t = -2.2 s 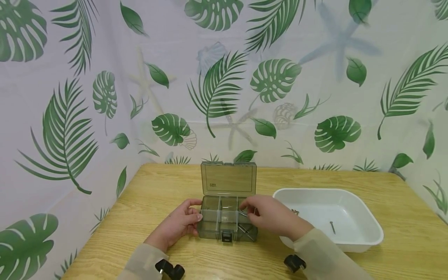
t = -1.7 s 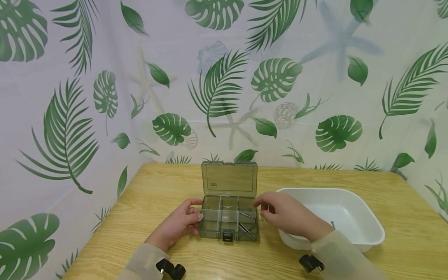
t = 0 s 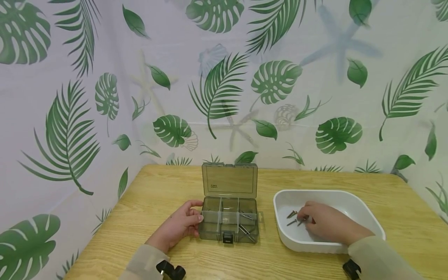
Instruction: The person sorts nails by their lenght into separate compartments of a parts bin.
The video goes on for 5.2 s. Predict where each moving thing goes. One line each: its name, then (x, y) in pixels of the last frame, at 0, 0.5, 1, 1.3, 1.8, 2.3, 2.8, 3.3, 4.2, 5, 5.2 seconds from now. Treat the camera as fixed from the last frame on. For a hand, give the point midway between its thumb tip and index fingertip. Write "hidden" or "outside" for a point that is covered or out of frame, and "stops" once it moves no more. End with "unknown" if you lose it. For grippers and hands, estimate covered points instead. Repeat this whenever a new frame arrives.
short metal nail: (300, 222) (304, 227) (304, 223) (298, 214) (276, 213) (246, 217) (230, 218) hidden hidden hidden hidden
short metal nail: (334, 228) (334, 228) (334, 228) (334, 228) (334, 228) (334, 228) (334, 228) (334, 228) hidden (325, 228) (320, 226)
right hand: (301, 217) (307, 220) (305, 216) (297, 207) (276, 205) (250, 210) (238, 211) (254, 207) (316, 212) (325, 220) (321, 219)

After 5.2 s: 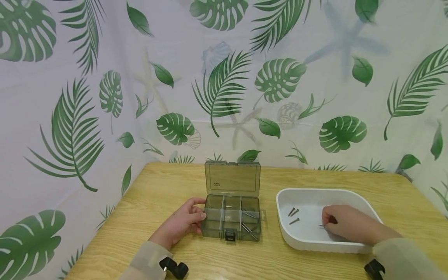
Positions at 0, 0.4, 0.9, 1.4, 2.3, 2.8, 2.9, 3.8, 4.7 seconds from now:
short metal nail: (323, 226) (309, 217) (292, 210) (266, 217) (229, 218) hidden hidden hidden hidden
right hand: (324, 219) (308, 210) (291, 202) (267, 209) (236, 211) (256, 204) (261, 202) (297, 215) (302, 221)

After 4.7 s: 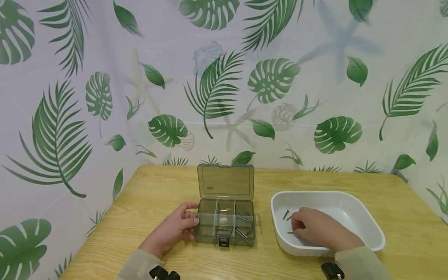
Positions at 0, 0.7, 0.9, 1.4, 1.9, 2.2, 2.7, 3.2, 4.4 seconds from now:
short metal nail: (290, 233) (293, 232) (293, 226) (292, 217) (272, 221) (252, 221) (231, 220) (223, 210) hidden
right hand: (297, 224) (299, 224) (297, 220) (291, 211) (273, 214) (255, 214) (238, 213) (231, 204) (259, 199)

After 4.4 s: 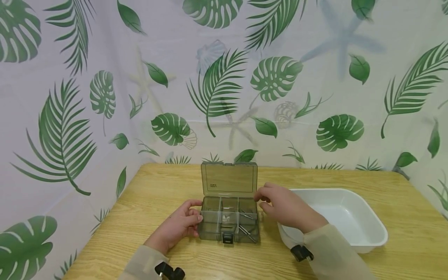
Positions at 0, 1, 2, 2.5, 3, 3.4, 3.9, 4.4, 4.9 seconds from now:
short metal nail: (292, 214) (292, 214) (294, 218) (283, 212) (265, 211) (245, 209) (230, 207) hidden hidden
right hand: (262, 197) (292, 210) (294, 212) (284, 206) (268, 204) (250, 203) (236, 201) (238, 200) (261, 200)

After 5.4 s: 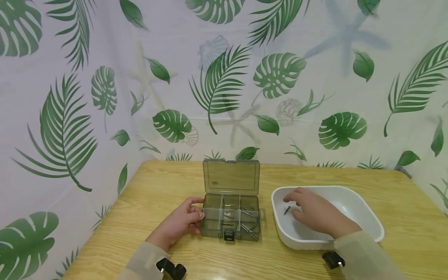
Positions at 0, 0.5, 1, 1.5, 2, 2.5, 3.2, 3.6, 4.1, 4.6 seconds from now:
short metal nail: (287, 210) (287, 212) (289, 221) (290, 225) (289, 203) (271, 193) (235, 195) (229, 195) hidden hidden
left hand: (214, 200) (214, 200) (214, 201) (214, 201) (214, 201) (214, 200) (214, 201) (214, 201) (212, 193) (207, 170)
right hand: (288, 201) (289, 209) (293, 215) (295, 216) (290, 197) (274, 189) (241, 191) (236, 192) (255, 179) (263, 167)

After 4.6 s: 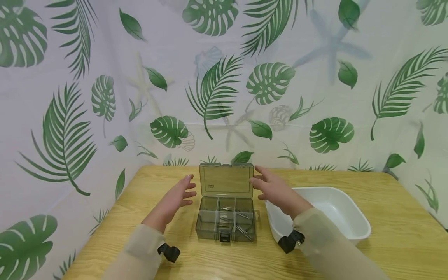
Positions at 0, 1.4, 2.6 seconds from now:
left hand: (202, 173) (226, 211) (230, 212)
right hand: (257, 169) (237, 213) (235, 214)

